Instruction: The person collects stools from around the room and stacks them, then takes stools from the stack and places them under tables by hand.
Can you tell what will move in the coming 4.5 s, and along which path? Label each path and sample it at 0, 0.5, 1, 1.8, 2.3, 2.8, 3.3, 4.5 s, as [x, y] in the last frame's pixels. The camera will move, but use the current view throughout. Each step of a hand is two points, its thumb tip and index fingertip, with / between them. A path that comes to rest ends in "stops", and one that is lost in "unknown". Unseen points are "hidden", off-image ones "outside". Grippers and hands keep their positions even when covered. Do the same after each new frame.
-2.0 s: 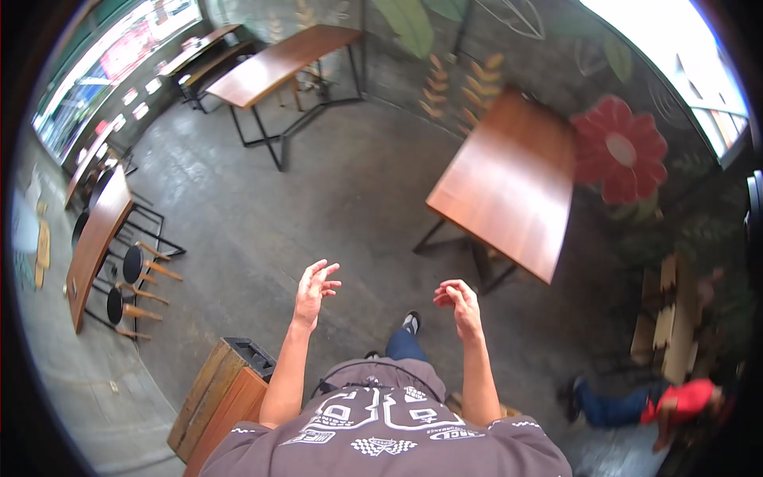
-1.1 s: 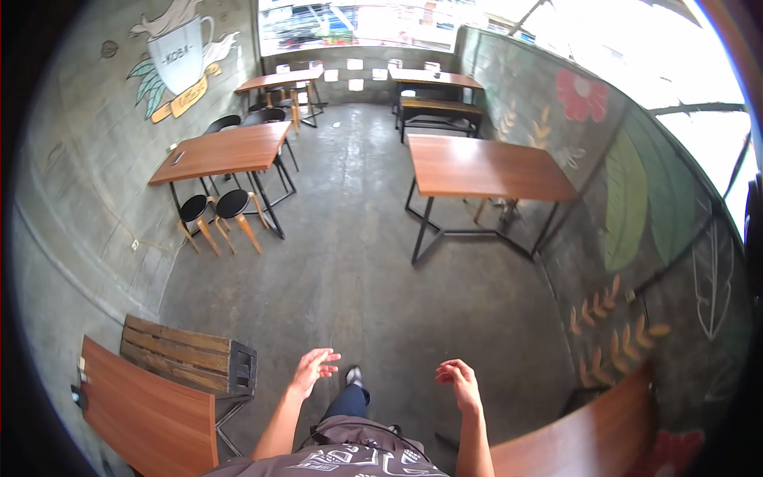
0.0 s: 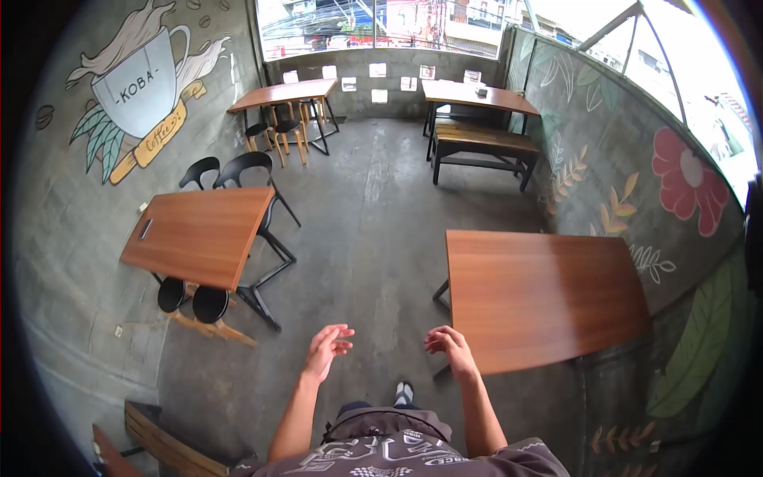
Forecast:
left hand: [336, 331]/[345, 328] [337, 208]/[343, 210] [374, 142]/[380, 146] [446, 109]/[450, 113] [504, 112]/[506, 117] [531, 125]/[532, 130] [569, 137]/[569, 142] [582, 233]/[580, 236]
right hand: [438, 333]/[430, 336] [396, 208]/[392, 212] [411, 165]/[407, 167] [473, 128]/[470, 129] [510, 129]/[508, 129] [524, 139]/[522, 139] [567, 153]/[566, 153] [554, 241]/[551, 243]

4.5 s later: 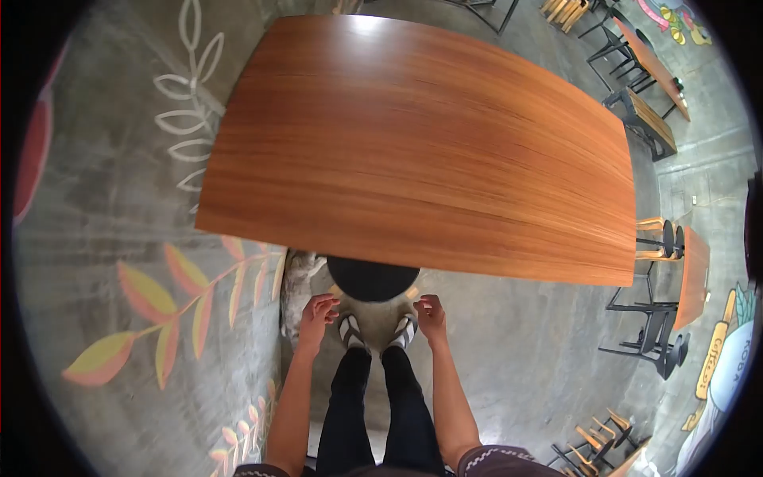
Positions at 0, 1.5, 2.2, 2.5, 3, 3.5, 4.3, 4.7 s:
round black stool with wooden legs: [373, 278] [438, 362] outside outside [638, 456] [673, 408] [714, 317] [715, 252]
left hand: [327, 302]/[332, 296] [381, 367]/[371, 350] outside outside [662, 439]/[659, 431] [693, 393]/[690, 384] [724, 300]/[719, 298] unknown
right hand: [416, 302]/[422, 298] [487, 386]/[491, 381] outside outside [639, 472]/[630, 475] [676, 419]/[669, 423] [721, 321]/[719, 316] [726, 260]/[723, 254]

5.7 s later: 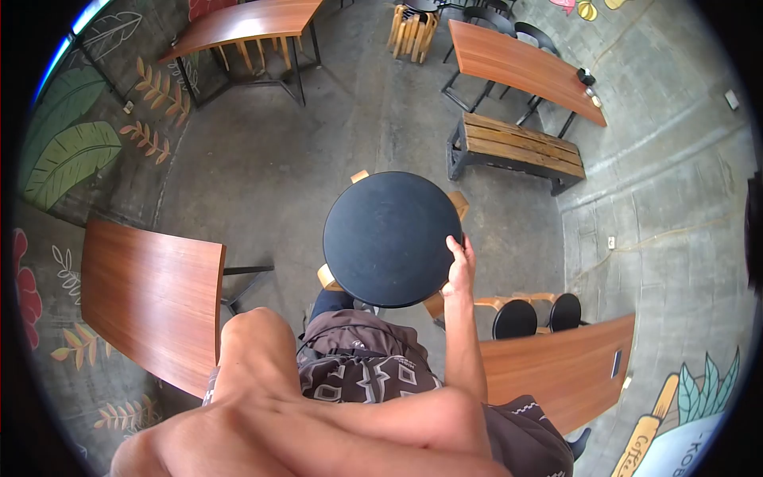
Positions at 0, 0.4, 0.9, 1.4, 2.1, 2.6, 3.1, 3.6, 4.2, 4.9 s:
round black stool with wooden legs: [392, 240] [396, 145] [386, 73] [382, 25] outside outside outside outside outside outside
left hand: outside/[208, 469] outside [347, 65]/[336, 74] [353, 18]/[348, 29] outside outside outside outside outside outside
right hand: [451, 237]/[449, 227] [446, 140]/[445, 136] [427, 61]/[427, 62] [413, 16]/[411, 18] outside outside outside outside outside outside

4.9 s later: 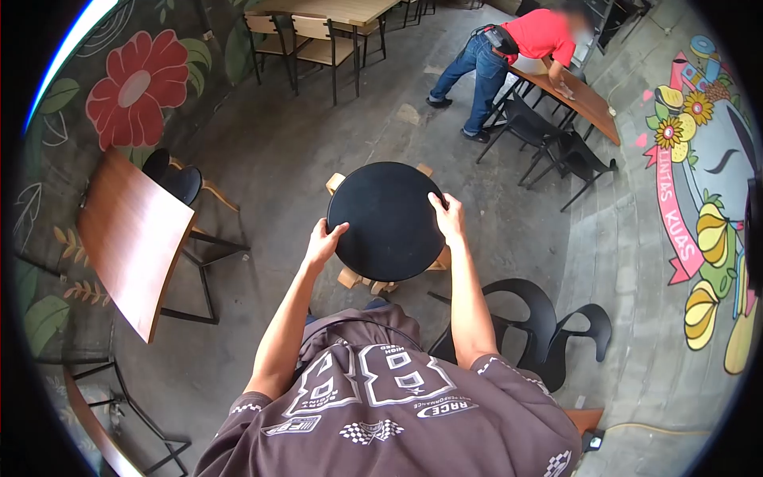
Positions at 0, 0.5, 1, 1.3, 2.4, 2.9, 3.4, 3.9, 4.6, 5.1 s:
round black stool with wooden legs: [387, 222] [382, 210] [387, 213] [387, 211] [385, 186] [386, 190] [384, 208] [384, 210] [394, 182] [295, 226]
left hand: [346, 223]/[336, 221] [347, 197]/[335, 194] [360, 197]/[346, 192] [358, 196]/[345, 191] [346, 191]/[329, 191] [348, 194]/[332, 194] [348, 208]/[332, 206] [349, 212]/[332, 208] [347, 174]/[334, 170] [230, 241]/[233, 227]
right hand: [432, 194]/[436, 204] [427, 196]/[431, 207] [426, 203]/[433, 213] [425, 201]/[432, 210] [422, 151]/[435, 161] [421, 157]/[435, 167] [420, 180]/[432, 190] [419, 184]/[431, 193] [445, 149]/[454, 166] [355, 168]/[361, 154]

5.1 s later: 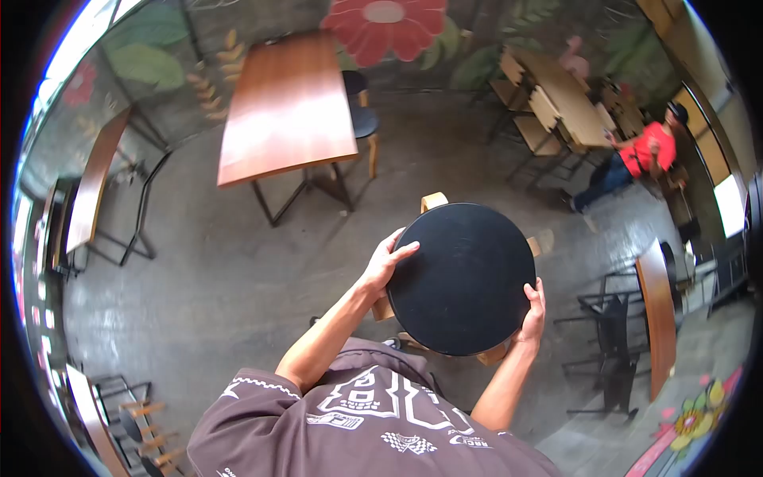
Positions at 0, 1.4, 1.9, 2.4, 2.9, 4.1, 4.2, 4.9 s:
round black stool with wooden legs: [460, 279] [137, 291] [100, 245] [89, 207] [90, 178] [143, 86] [146, 82] [169, 69]
left hand: [418, 244]/[420, 231] [123, 323]/[125, 321] [89, 275]/[90, 278] [76, 225]/[78, 224] [78, 186]/[82, 183] [136, 84]/[141, 82] [139, 78]/[145, 77] [168, 60]/[174, 59]
right hand: [528, 286]/[532, 274] [135, 243]/[135, 244] [104, 209]/[104, 209] [97, 179]/[99, 178] [100, 156]/[103, 154] [155, 77]/[158, 76] [156, 74]/[160, 73] [176, 65]/[179, 67]

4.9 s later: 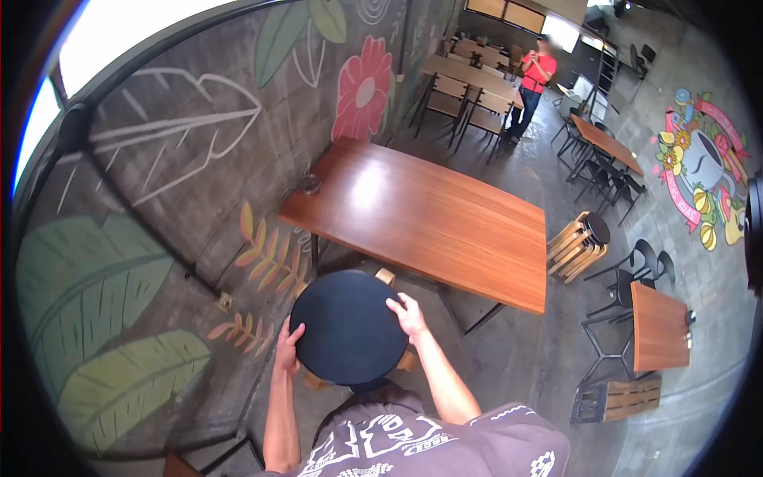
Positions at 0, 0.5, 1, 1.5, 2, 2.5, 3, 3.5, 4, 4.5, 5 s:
round black stool with wooden legs: [349, 328] [335, 285] [338, 273] [340, 272] [341, 275] [341, 273] [344, 275] [345, 279] [344, 280] [342, 274] [342, 274]
left hand: [303, 325]/[302, 313] [305, 295]/[304, 291] [316, 280]/[316, 279] [320, 269]/[321, 270] [322, 270]/[322, 270] [323, 272]/[321, 271] [328, 271]/[325, 268] [326, 279]/[322, 274] [325, 283]/[320, 275] [322, 293]/[313, 284] [323, 257]/[330, 256]
right hand: [388, 300]/[388, 299] [367, 285]/[373, 287] [367, 278]/[370, 284] [369, 276]/[371, 273] [368, 278]/[371, 275] [365, 276]/[369, 273] [373, 290]/[379, 281] [370, 294]/[375, 288] [365, 305]/[372, 298] [364, 307]/[370, 305] [388, 271]/[385, 268]

